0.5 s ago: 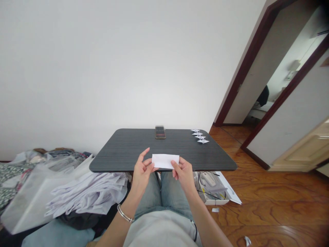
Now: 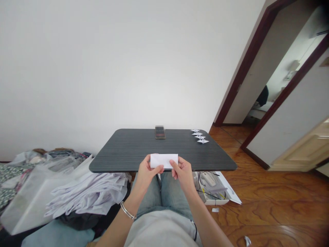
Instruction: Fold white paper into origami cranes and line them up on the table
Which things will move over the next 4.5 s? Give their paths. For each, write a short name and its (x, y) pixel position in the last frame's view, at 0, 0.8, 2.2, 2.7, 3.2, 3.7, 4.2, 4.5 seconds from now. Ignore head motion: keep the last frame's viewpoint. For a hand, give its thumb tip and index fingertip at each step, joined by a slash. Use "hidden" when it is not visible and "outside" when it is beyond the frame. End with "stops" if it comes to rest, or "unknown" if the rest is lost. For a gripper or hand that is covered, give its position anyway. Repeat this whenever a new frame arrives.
left hand: (165, 165)/(158, 156) (164, 169)/(159, 155) (161, 163)/(158, 156) (166, 166)/(158, 151) (162, 165)/(153, 151) (164, 168)/(157, 153) (161, 168)/(153, 152) (157, 168)/(151, 153)
right hand: (170, 160)/(171, 165) (165, 169)/(165, 171) (173, 161)/(175, 168) (169, 164)/(170, 169) stops

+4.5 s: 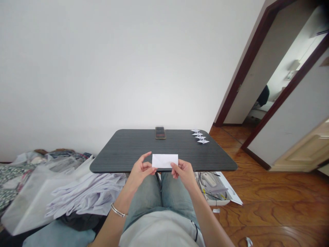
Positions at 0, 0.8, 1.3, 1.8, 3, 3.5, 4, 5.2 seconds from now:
left hand: (157, 168)/(151, 153) (163, 164)/(164, 166) (163, 164)/(165, 167) (160, 163)/(161, 165) (161, 165)/(159, 171) (157, 163)/(155, 169) (159, 163)/(157, 168) (157, 162)/(156, 161)
right hand: (170, 163)/(172, 170) (167, 167)/(168, 172) (168, 168)/(170, 174) (172, 167)/(175, 171) (166, 171)/(168, 174) (171, 168)/(174, 171) (171, 166)/(172, 170) (171, 164)/(173, 171)

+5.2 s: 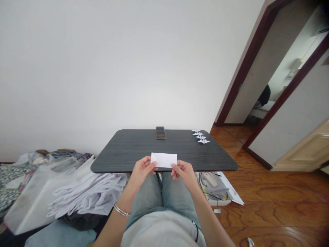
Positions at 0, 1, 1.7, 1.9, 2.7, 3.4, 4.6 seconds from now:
left hand: (157, 162)/(156, 161) (161, 165)/(155, 151) (157, 159)/(155, 158) (159, 159)/(154, 159) (155, 159)/(153, 160) (158, 163)/(156, 161) (158, 171)/(162, 168)
right hand: (171, 164)/(174, 171) (176, 162)/(175, 163) (172, 167)/(164, 159) (169, 171)/(160, 161) (175, 164)/(172, 159) (173, 164)/(172, 161) (174, 170)/(170, 169)

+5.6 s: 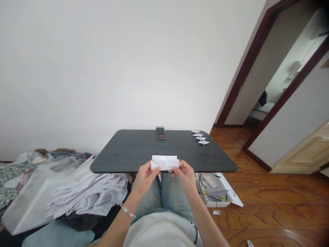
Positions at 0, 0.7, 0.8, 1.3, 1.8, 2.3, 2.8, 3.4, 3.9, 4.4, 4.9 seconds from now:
left hand: (160, 167)/(162, 165) (165, 167)/(162, 162) (165, 167)/(161, 162) (165, 166)/(161, 162) (167, 167)/(161, 162) (167, 168)/(162, 162) (166, 169)/(159, 159) (165, 167)/(158, 155) (164, 165)/(158, 157) (165, 168)/(159, 157) (165, 169)/(159, 157)
right hand: (172, 166)/(175, 169) (170, 165)/(173, 170) (170, 165)/(173, 170) (171, 164)/(174, 170) (171, 164)/(174, 170) (171, 165)/(175, 169) (173, 163)/(174, 163) (174, 163)/(173, 166) (171, 164)/(170, 169) (172, 164)/(172, 170) (167, 169)/(168, 173)

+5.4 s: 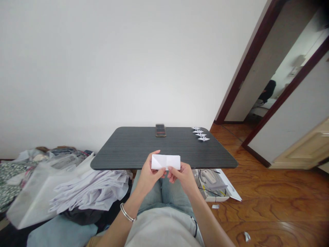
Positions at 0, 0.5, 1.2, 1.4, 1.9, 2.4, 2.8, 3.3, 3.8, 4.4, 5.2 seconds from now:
left hand: (166, 168)/(160, 152) (167, 169)/(160, 152) (166, 164)/(163, 159) (165, 164)/(157, 149) (164, 164)/(156, 154) (165, 167)/(155, 151) (165, 166)/(156, 151) (163, 164)/(155, 150) (163, 165)/(157, 149) (164, 167)/(158, 150) (166, 163)/(157, 152)
right hand: (168, 167)/(169, 171) (166, 169)/(167, 175) (168, 166)/(168, 173) (169, 166)/(168, 172) (169, 167)/(170, 173) (170, 167)/(170, 171) (168, 167)/(169, 172) (174, 165)/(177, 173) (176, 162)/(177, 168) (177, 160)/(177, 164) (170, 164)/(173, 171)

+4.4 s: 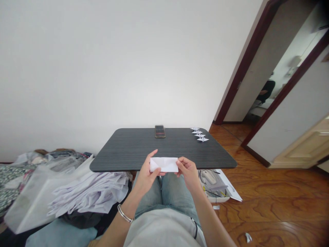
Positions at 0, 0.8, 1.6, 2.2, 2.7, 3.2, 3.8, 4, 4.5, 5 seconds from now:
left hand: (163, 168)/(157, 151) (164, 164)/(156, 153) (166, 167)/(162, 160) (149, 161)/(143, 152) (163, 165)/(160, 160) (163, 165)/(160, 160) (162, 164)/(160, 160) (165, 167)/(161, 164) (165, 168)/(159, 163) (162, 167)/(157, 162)
right hand: (175, 160)/(176, 165) (169, 164)/(172, 171) (168, 165)/(171, 175) (171, 164)/(173, 173) (169, 165)/(174, 174) (169, 165)/(170, 171) (165, 168)/(167, 172) (164, 168)/(165, 173) (167, 170)/(168, 173) (170, 169)/(173, 172)

